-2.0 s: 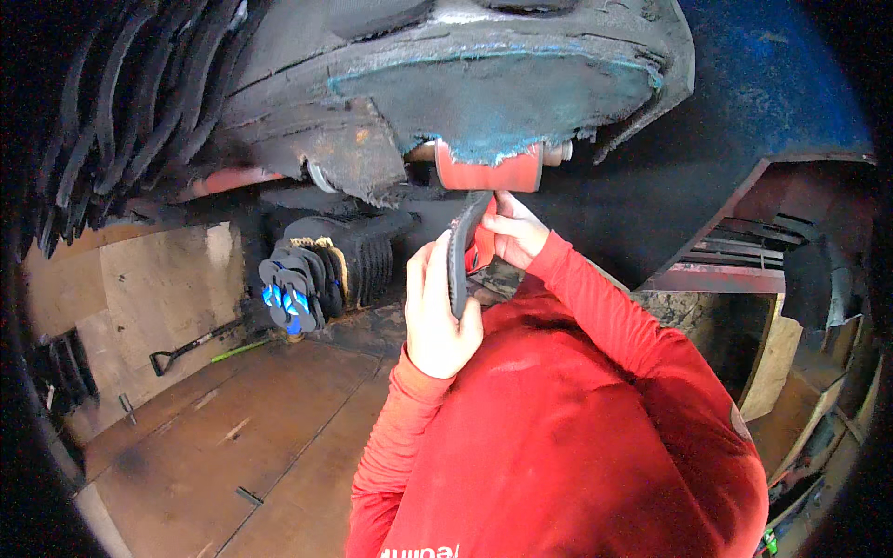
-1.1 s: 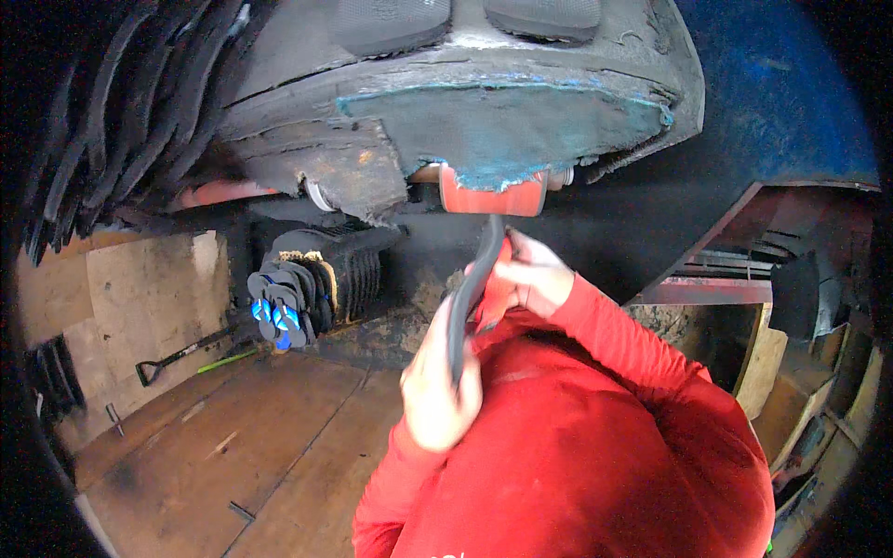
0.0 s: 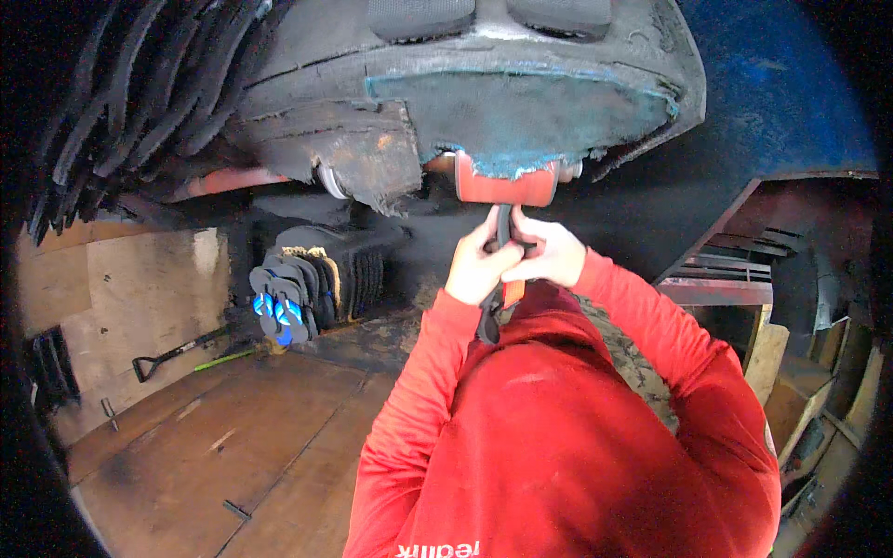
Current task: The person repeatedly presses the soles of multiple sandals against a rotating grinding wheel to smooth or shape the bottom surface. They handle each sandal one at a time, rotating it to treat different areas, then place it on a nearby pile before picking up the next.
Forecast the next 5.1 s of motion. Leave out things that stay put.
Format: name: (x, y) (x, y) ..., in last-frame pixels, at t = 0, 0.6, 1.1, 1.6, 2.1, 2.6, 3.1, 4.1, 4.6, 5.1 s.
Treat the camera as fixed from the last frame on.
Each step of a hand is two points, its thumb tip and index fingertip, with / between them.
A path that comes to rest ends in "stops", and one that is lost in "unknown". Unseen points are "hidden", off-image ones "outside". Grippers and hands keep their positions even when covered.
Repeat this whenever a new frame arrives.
black flip-flop with orange straps: (498, 272) (499, 228) (501, 234) (484, 236) (499, 231) (492, 270) (499, 279) (499, 281) (495, 229) (494, 222)
left hand: (518, 244)/(512, 211) (510, 222)/(486, 235) (512, 238)/(500, 215) (486, 244)/(474, 225) (496, 233)/(485, 225) (493, 284)/(485, 256) (490, 315)/(482, 286) (513, 235)/(507, 213) (507, 225)/(487, 211) (507, 222)/(487, 221)
right hand: (510, 269)/(493, 228) (489, 288)/(479, 249) (518, 253)/(502, 229) (509, 218)/(498, 201) (514, 215)/(498, 215) (507, 236)/(492, 222) (520, 247)/(503, 219) (509, 261)/(497, 213) (489, 294)/(486, 232) (489, 292)/(478, 239)

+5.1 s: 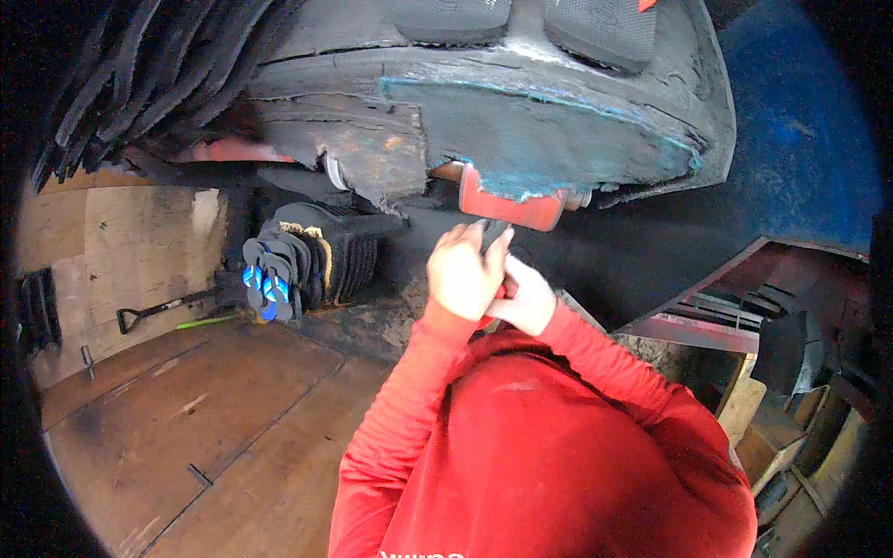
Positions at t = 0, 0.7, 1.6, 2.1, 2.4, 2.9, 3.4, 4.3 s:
black flip-flop with orange straps: (493, 237) (414, 420) outside stops
black flip-flop with blue straps: (253, 275) (253, 275) (253, 275) (262, 276) (262, 274) (262, 283) (257, 281) (499, 268)
left hand: (506, 237)/(486, 232) (370, 282)/(413, 271) (260, 328)/(272, 323) (275, 260)/(267, 238) (263, 260)/(258, 239) (281, 260)/(279, 246) (263, 270)/(259, 259) (493, 258)/(484, 247)
right hand: (477, 303)/(475, 247) (455, 352)/(432, 266) unknown

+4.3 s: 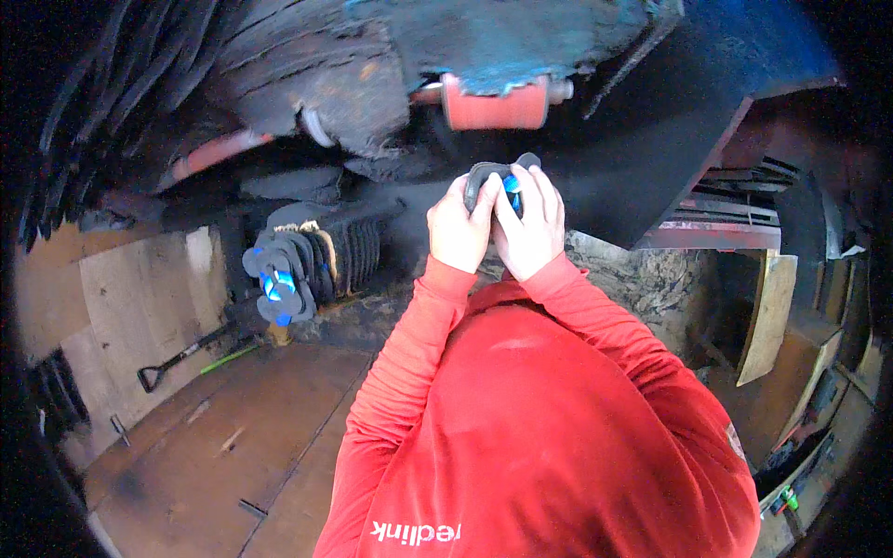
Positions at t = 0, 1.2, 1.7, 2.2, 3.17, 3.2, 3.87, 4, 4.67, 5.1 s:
black flip-flop with blue straps: (502, 184) (493, 156) (477, 164) (491, 158) (493, 156) (493, 155) (491, 160) (488, 157) (495, 157) (483, 172)
left hand: (493, 182)/(481, 178) (488, 168)/(472, 156) (481, 171)/(455, 153) (482, 185)/(463, 168) (503, 173)/(482, 171) (502, 170)/(482, 171) (505, 164)/(486, 155) (495, 160)/(475, 151) (507, 165)/(492, 149) (483, 198)/(470, 175)
right hand: (500, 220)/(497, 186) (496, 213)/(489, 180) (487, 157)/(470, 155) (501, 157)/(482, 162) (491, 234)/(477, 192) (490, 233)/(476, 193) (496, 189)/(492, 170) (484, 220)/(480, 194) (518, 198)/(501, 178) (529, 179)/(510, 177)

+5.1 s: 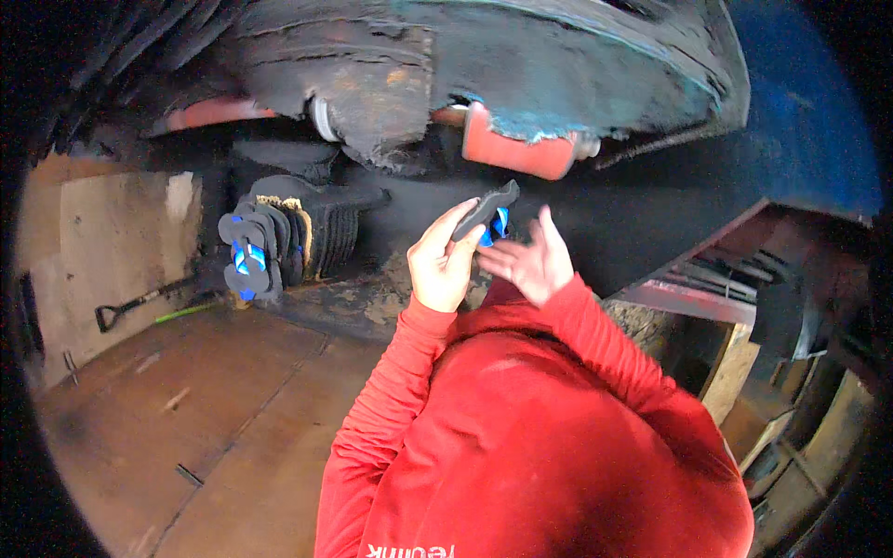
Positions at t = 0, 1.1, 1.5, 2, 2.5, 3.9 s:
black flip-flop with blue straps: (487, 212) (468, 225) (477, 236) (478, 222) (504, 219) (496, 219)
left hand: (477, 229)/(470, 203) (475, 247)/(459, 218) (473, 272)/(458, 238) (501, 242)/(473, 179) (518, 234)/(501, 174) (512, 186)/(487, 198)
right hand: (526, 216)/(507, 207) (504, 219)/(481, 203) (507, 228)/(480, 201) (491, 217)/(476, 194) (518, 197)/(499, 186) (479, 251)/(478, 220)

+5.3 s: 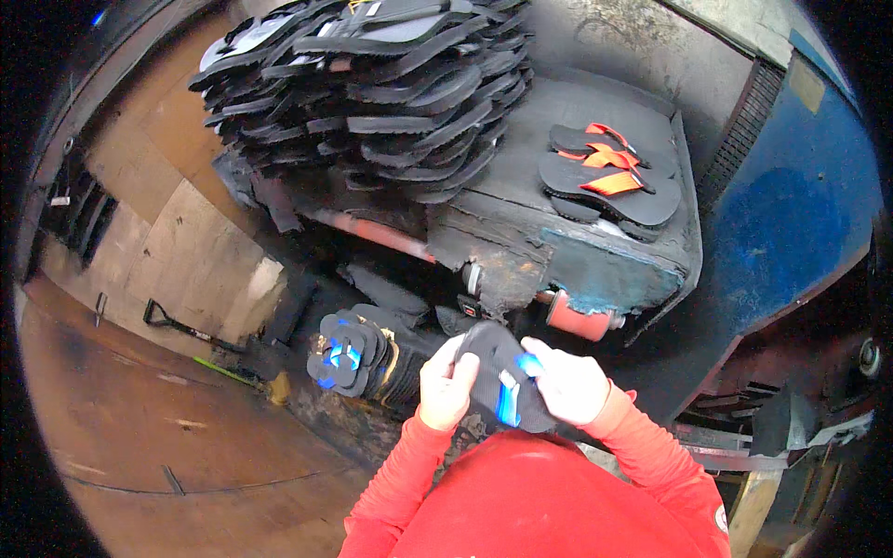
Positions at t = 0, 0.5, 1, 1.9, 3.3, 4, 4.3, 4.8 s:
black flip-flop with blue straps: (505, 379) (526, 229) (693, 305) (565, 422) (649, 449) stops
black flip-flop with blue straps: (343, 356) (343, 356) (349, 360) (446, 398) (515, 413) (537, 357) stops
left hand: (472, 352)/(474, 331) (395, 370)/(403, 363) (323, 373)/(318, 377) (443, 376)/(449, 364) (520, 388)/(516, 384) (558, 345)/(545, 344) (552, 355)/(548, 346) (559, 348)/(550, 343)
right hand: (537, 374)/(524, 341) (559, 213)/(557, 195) (712, 302)/(709, 285) (576, 393)/(566, 388) (544, 436)/(566, 410) (539, 376)/(550, 348) (539, 386)/(547, 356) (539, 385)/(543, 354)

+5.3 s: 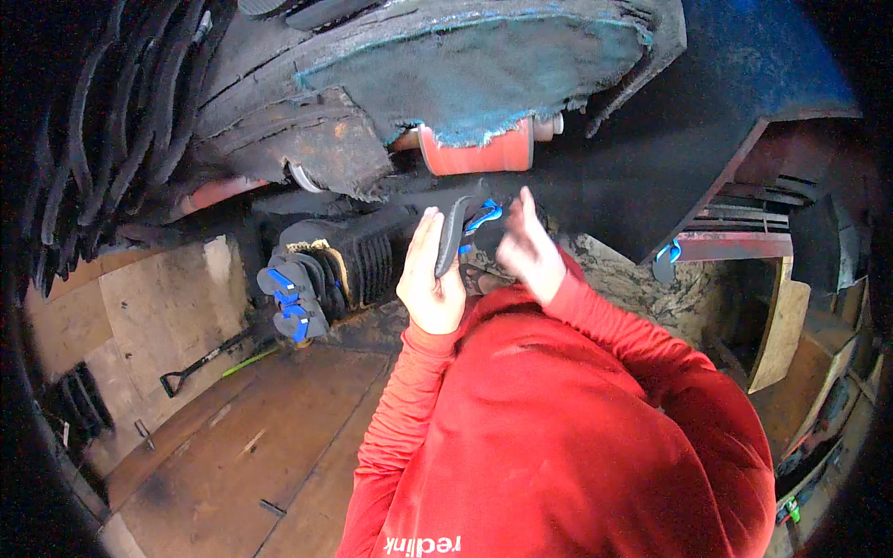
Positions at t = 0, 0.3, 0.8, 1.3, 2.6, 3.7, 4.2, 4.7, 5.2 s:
black flip-flop with blue straps: (460, 227) (455, 216) (470, 213) (479, 207) (476, 206) (473, 205) (477, 209) (471, 204) (463, 228)
left hand: (451, 240)/(436, 213) (455, 227)/(434, 198) (471, 224)/(455, 193) (479, 234)/(455, 198) (487, 204)/(478, 197) (484, 197)/(470, 205) (479, 223)/(463, 202) (475, 204)/(465, 195) (466, 254)/(452, 235)
right hand: (511, 223)/(511, 190) (472, 190)/(456, 189) (489, 184)/(471, 199) (492, 184)/(477, 183) (488, 252)/(478, 214) (478, 252)/(470, 222) (502, 243)/(495, 202) (490, 190)/(488, 175) (486, 218)/(475, 197)

